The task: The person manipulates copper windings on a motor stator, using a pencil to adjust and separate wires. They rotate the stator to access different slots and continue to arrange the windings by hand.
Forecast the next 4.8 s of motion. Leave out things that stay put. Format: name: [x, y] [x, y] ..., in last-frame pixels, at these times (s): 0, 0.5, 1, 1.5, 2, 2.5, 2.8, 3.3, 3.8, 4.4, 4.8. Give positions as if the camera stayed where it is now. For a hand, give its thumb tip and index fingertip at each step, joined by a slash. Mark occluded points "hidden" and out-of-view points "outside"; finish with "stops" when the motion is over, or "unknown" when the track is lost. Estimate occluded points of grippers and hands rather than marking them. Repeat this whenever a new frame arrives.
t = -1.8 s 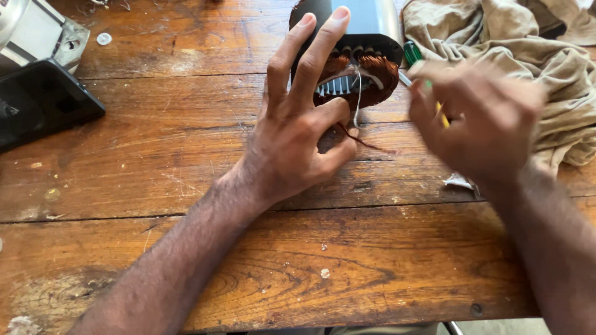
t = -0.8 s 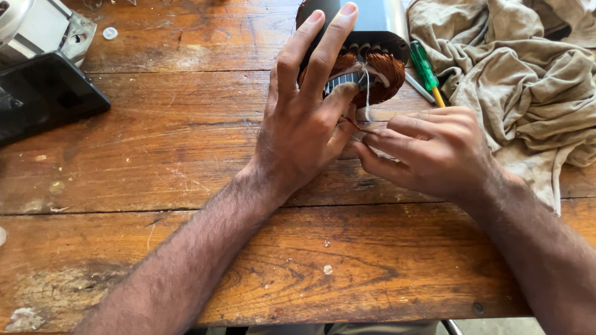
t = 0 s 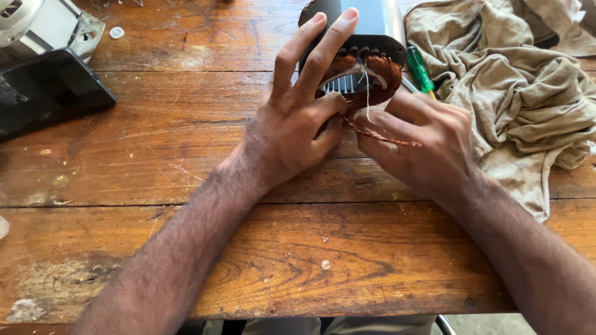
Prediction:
left hand: [336, 113]/[345, 103] [333, 107]/[332, 109] [344, 111]/[344, 106] [341, 100]/[350, 97] [344, 100]/[351, 97] [345, 110]/[345, 116] [355, 112]/[347, 118] [351, 110]/[336, 117] [354, 113]/[341, 119] [344, 108]/[342, 117] [354, 115]/[343, 120]
right hand: [359, 134]/[357, 118] [370, 139]/[384, 126] [356, 161]/[359, 155] [419, 123]/[403, 128] [395, 120]/[395, 109] [416, 136]/[397, 139] [406, 154]/[384, 157] [404, 137]/[414, 130] [443, 123]/[443, 105] [390, 156]/[381, 154] [390, 173]/[402, 146]

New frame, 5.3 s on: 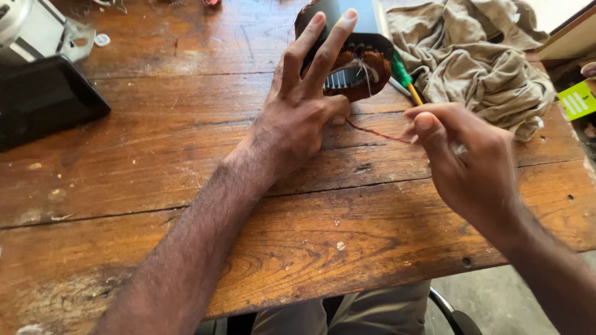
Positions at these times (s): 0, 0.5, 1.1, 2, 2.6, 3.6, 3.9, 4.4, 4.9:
left hand: [333, 95]/[339, 108] [330, 94]/[335, 110] [333, 96]/[335, 111] [335, 122]/[335, 106] [350, 120]/[343, 113] [342, 133]/[329, 112] [337, 96]/[342, 90] [322, 113]/[327, 108] [339, 112]/[330, 116]
right hand: [410, 124]/[409, 121] [392, 144]/[390, 149] [385, 144]/[379, 131] [372, 14]/[377, 18] [450, 68]/[458, 63] [470, 28]/[461, 70] [435, 16]/[427, 38] [436, 47]/[426, 46] [359, 119]/[353, 102]

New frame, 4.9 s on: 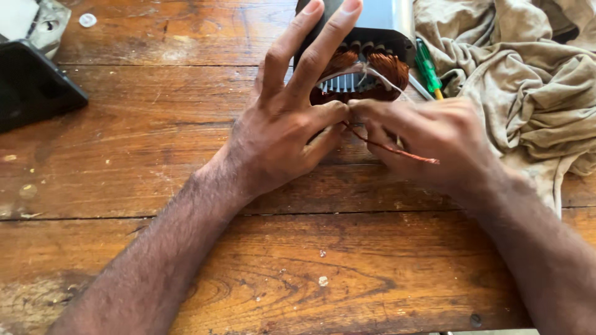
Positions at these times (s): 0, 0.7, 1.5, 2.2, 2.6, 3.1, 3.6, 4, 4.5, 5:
motor stator with copper windings: [358, 47] [357, 40] [366, 34] [368, 37] [368, 36] [364, 38] stops
left hand: [343, 120]/[333, 123] [333, 102]/[332, 104] [343, 100]/[344, 104] [341, 91]/[340, 102] [349, 113]/[341, 119] [363, 117]/[339, 119] [356, 117]/[329, 128] [359, 111]/[336, 125] [351, 110]/[328, 129] [346, 109]/[332, 128]
right hand: [367, 129]/[363, 109] [349, 156]/[354, 143] [416, 120]/[414, 116] [392, 130]/[397, 122] [410, 162]/[392, 153] [377, 174]/[372, 160] [406, 147]/[403, 159] [380, 179]/[396, 157] [411, 149]/[399, 152] [402, 163]/[408, 158]

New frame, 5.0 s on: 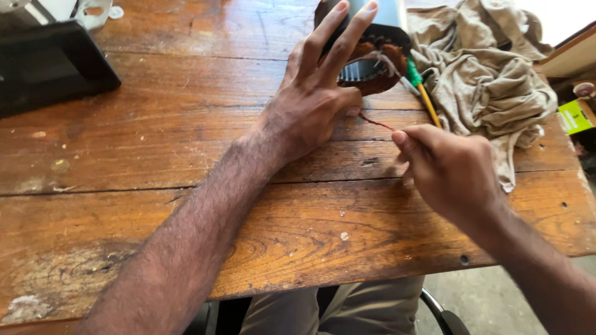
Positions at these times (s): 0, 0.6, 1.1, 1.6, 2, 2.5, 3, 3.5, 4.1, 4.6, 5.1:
left hand: [351, 97]/[339, 113] [347, 94]/[343, 108] [350, 100]/[341, 109] [351, 102]/[336, 115] [362, 109]/[351, 95] [386, 15]/[375, 18] [360, 6]/outside outside [332, 110]/[347, 91] [329, 108]/[339, 87] [325, 95]/[321, 91]
right hand: [400, 139]/[402, 136] [398, 146]/[398, 128] [393, 143]/[384, 152] [403, 151]/[408, 140] [431, 121]/[420, 137] [437, 59]/[443, 69] [438, 67]/[444, 64] [441, 70]/[444, 65] [457, 58]/[456, 56] [382, 138]/[384, 115] [381, 133]/[387, 114]

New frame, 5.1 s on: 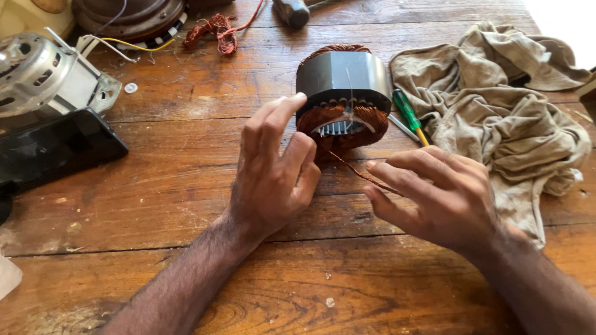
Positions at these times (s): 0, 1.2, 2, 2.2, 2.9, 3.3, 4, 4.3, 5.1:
motor stator with copper windings: [344, 99] [345, 95] [344, 95] [346, 96] [339, 110] [330, 119] [324, 112] [331, 111] [317, 109]
left hand: [311, 151]/[305, 148] [301, 150]/[305, 133] [309, 141]/[307, 128] [337, 118]/[316, 73] [340, 60]/[317, 24] [320, 120]/[306, 94] [354, 204]/[329, 134] [350, 203]/[338, 149] [323, 165]/[322, 128]
right hand: [370, 188]/[373, 169] [350, 173]/[331, 135] [441, 86]/[437, 68] [407, 105]/[395, 71] [441, 97]/[432, 93] [400, 107]/[401, 98] [402, 116]/[406, 104] [386, 127]/[389, 114] [408, 113]/[403, 105]

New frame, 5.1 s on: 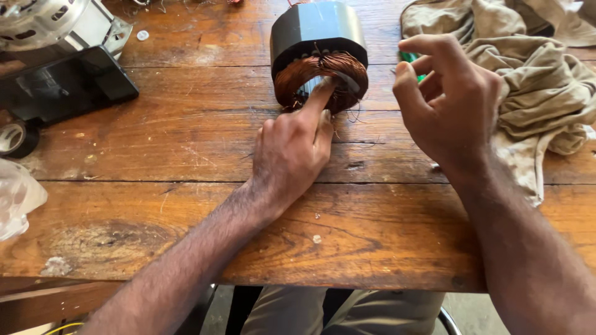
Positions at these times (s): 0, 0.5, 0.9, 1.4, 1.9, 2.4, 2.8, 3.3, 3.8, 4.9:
motor stator with copper windings: [319, 58] [319, 56] [321, 54] [320, 56] [320, 58] [321, 56] [324, 54] [322, 55] [321, 57] [331, 64]
left hand: [322, 114]/[323, 77] [332, 93]/[324, 106] [336, 98]/[321, 99] [336, 103]/[325, 99] [338, 114]/[340, 89] [342, 110]/[344, 92] [349, 110]/[344, 97] [339, 111]/[341, 98] [344, 102]/[344, 90] [337, 129]/[332, 104]
right hand: [410, 59]/[405, 50] [398, 62]/[398, 51] [402, 65]/[402, 51] [399, 68]/[400, 53] [398, 69]/[399, 56] [400, 69]/[403, 58] [402, 71]/[405, 60] [402, 71]/[404, 62] [395, 76]/[398, 60] [373, 97]/[380, 78]

